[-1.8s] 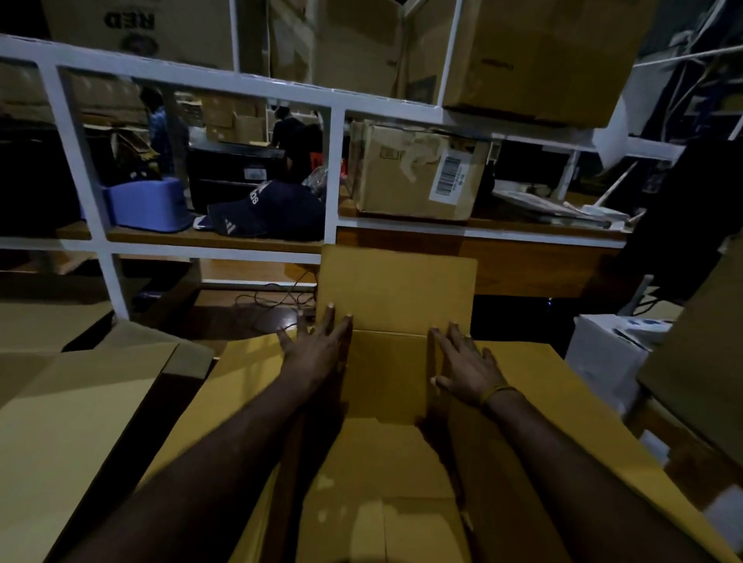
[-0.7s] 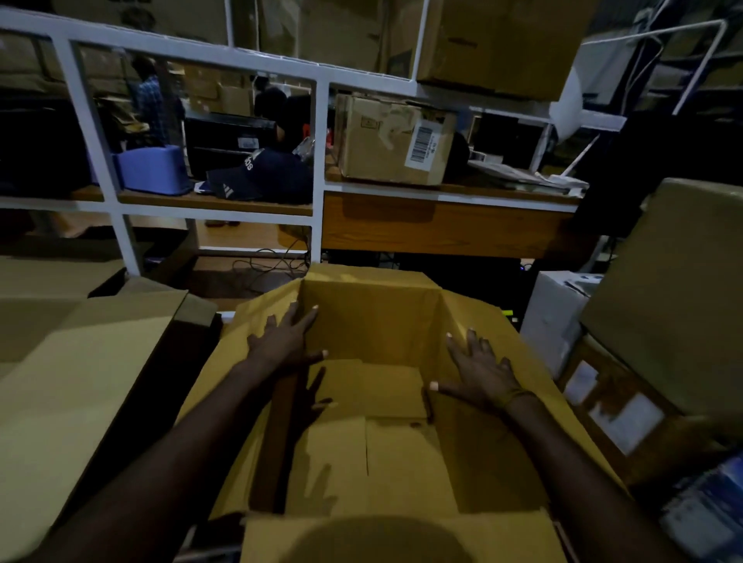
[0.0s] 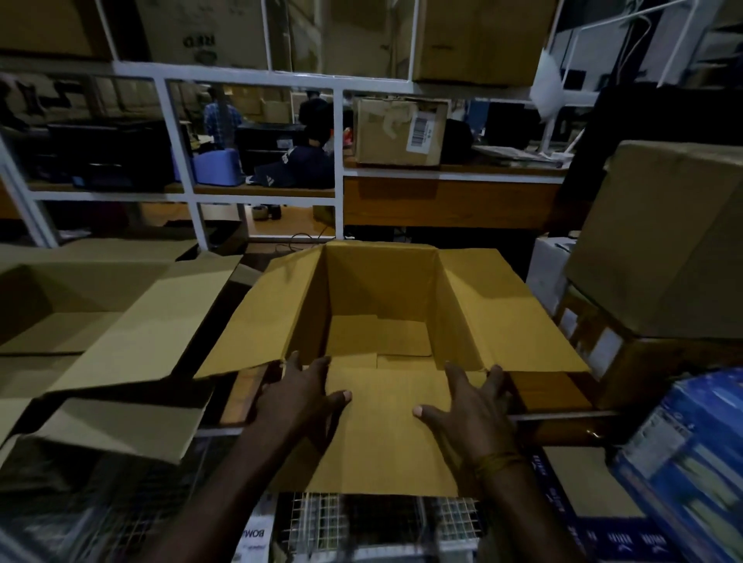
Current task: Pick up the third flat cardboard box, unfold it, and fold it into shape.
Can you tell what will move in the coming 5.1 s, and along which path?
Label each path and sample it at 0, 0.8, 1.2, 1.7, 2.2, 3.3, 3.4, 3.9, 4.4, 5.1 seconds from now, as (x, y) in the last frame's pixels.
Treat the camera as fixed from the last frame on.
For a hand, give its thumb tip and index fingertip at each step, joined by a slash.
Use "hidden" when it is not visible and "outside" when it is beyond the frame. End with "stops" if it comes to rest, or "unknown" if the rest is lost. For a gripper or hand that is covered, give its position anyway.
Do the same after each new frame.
yellow-brown cardboard box: (378, 354) (386, 341) (389, 290) (235, 216) (73, 216) (91, 317) (91, 329) (90, 339) (94, 326) (56, 322)
left hand: (349, 391)/(325, 354) (335, 401)/(323, 355) (231, 354)/(215, 301) outside outside outside outside outside outside (53, 416)/(63, 365)
right hand: (416, 405)/(449, 363) (410, 402)/(446, 373) (330, 372)/(382, 339) outside outside outside outside outside outside (87, 423)/(111, 362)

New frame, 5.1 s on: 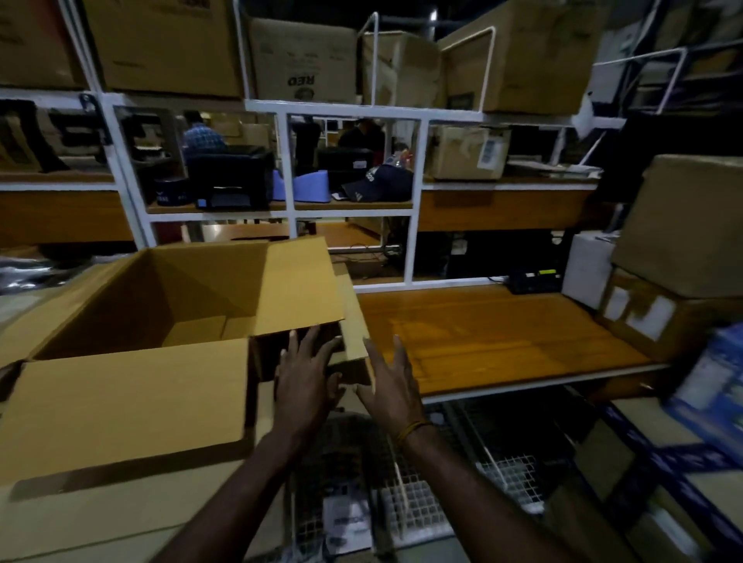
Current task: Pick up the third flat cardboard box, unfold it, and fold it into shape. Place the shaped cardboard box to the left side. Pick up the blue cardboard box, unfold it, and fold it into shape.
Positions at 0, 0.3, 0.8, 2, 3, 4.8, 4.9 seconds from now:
blue printed cardboard box: (714, 389) (714, 389) (714, 389) outside outside outside outside
left hand: (335, 378)/(337, 338) (472, 380)/(473, 340) (654, 401)/(658, 362) outside (736, 404)/(731, 387) (714, 453)/(704, 438) (706, 440)/(702, 427)
right hand: (358, 382)/(369, 333) (485, 382)/(497, 339) (675, 412)/(698, 375) outside outside outside outside

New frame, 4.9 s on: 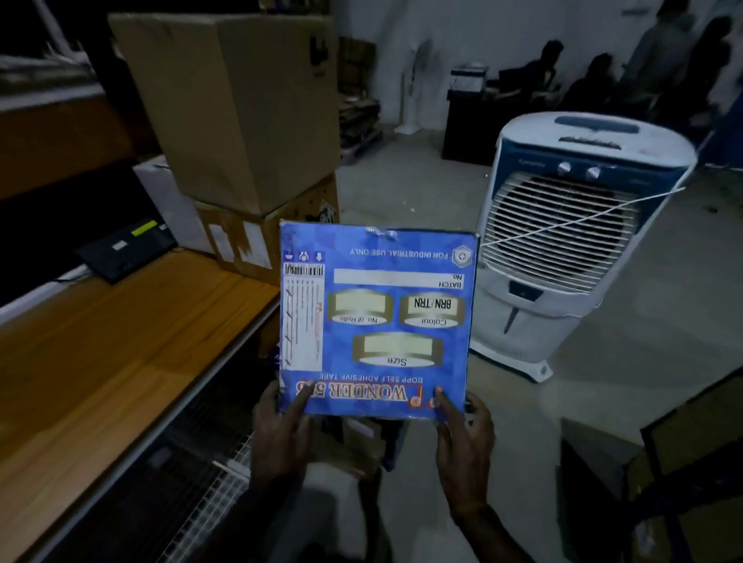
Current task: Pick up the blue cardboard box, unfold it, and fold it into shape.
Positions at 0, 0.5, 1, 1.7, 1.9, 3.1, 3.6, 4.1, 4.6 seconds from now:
blue printed cardboard box: (376, 319) (383, 259) (306, 274) outside outside outside outside outside outside
left hand: (310, 406)/(308, 383) (329, 341)/(332, 307) (218, 306)/(192, 266) outside outside outside outside outside outside
right hand: (443, 421)/(446, 385) (440, 346)/(446, 319) (382, 279)/(394, 250) outside outside outside outside outside outside

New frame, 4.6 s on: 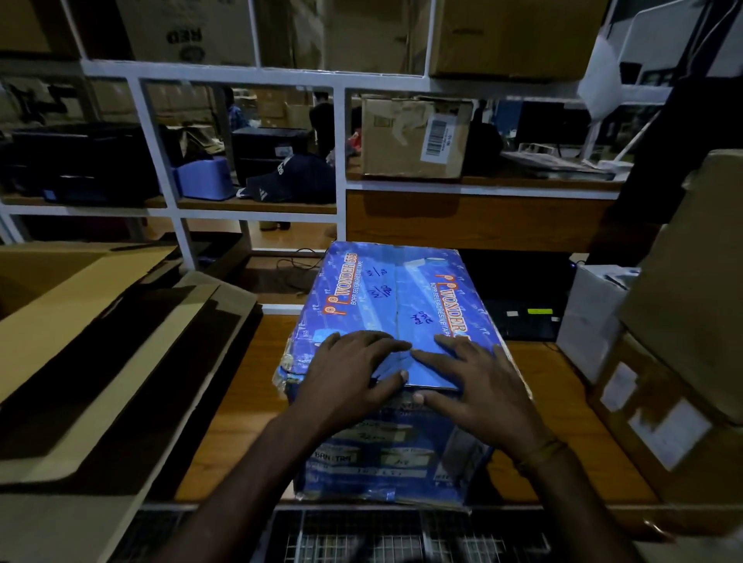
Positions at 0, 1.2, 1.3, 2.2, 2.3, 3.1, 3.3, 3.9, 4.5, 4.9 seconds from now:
blue printed cardboard box: (395, 366) (398, 358) (396, 357) (389, 361) (383, 362) (370, 345) (365, 346) (350, 355) (377, 353) (381, 362)
left hand: (406, 370)/(410, 344) (493, 364)/(539, 358) (490, 364)/(535, 358) (363, 381)/(370, 356) (346, 378)/(348, 348) (248, 332)/(215, 274) (229, 333)/(219, 299) (272, 329)/(280, 311) (361, 353)/(365, 325) (367, 324)/(375, 256)
right hand: (418, 390)/(414, 348) (523, 373)/(557, 346) (516, 385)/(532, 361) (427, 382)/(422, 365) (400, 381)/(396, 362) (257, 355)/(244, 301) (243, 354)/(241, 313) (296, 335)/(312, 304) (386, 346)/(402, 319) (404, 310)/(417, 269)

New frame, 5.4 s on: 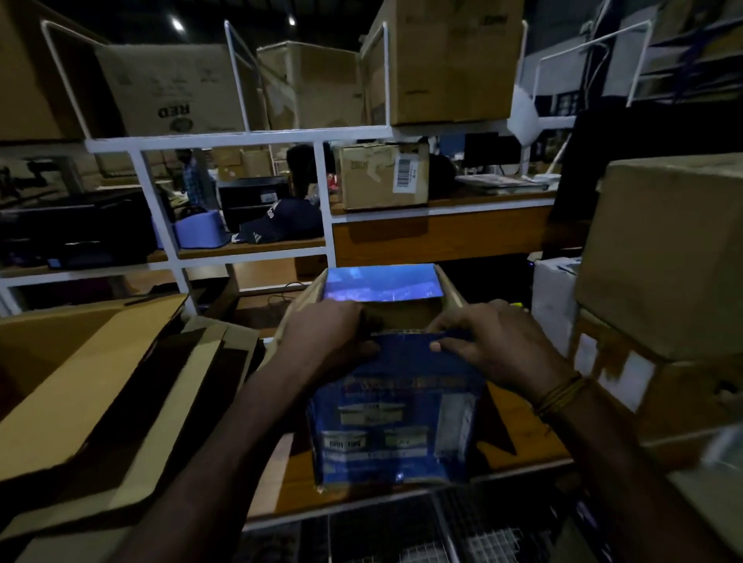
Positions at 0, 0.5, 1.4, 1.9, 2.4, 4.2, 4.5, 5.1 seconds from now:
blue printed cardboard box: (392, 366) (384, 378) (401, 381) (404, 370) (393, 350) (391, 359) (394, 375) (393, 386)
left hand: (375, 340)/(386, 319) (376, 460)/(380, 388) (396, 388)/(388, 378) unknown
right hand: (431, 348)/(422, 332) (421, 441)/(411, 383) (417, 392)/(414, 386) (422, 352)/(417, 320) (413, 336)/(407, 289) (428, 312)/(428, 276) (432, 330)/(433, 291) (446, 370)/(455, 332)

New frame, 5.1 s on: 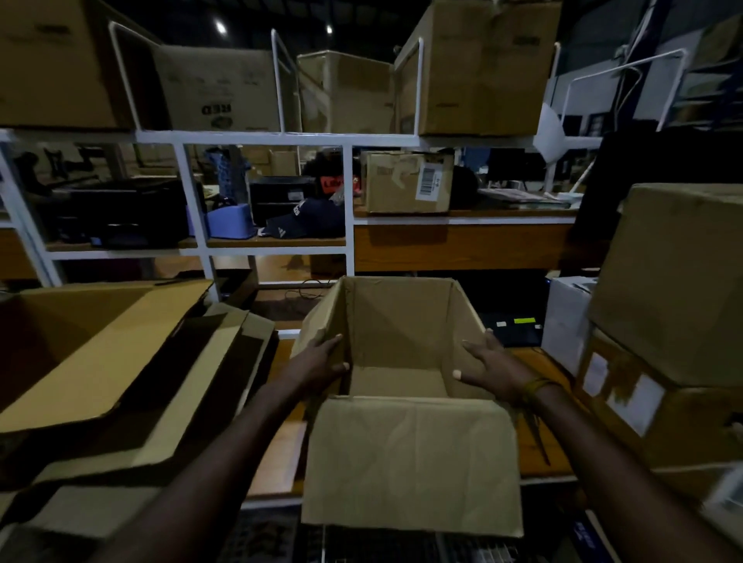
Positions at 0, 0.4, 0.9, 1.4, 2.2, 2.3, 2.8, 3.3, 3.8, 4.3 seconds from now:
blue printed cardboard box: (401, 383) (394, 396) (396, 388) (378, 373) outside outside outside outside outside outside
left hand: (347, 364)/(339, 331) (360, 419)/(338, 382) (368, 425)/(353, 390) (334, 382)/(327, 353) outside outside outside outside outside outside
right hand: (453, 373)/(465, 338) (448, 423)/(479, 394) (447, 427)/(469, 401) (419, 389)/(447, 366) outside outside outside outside outside outside

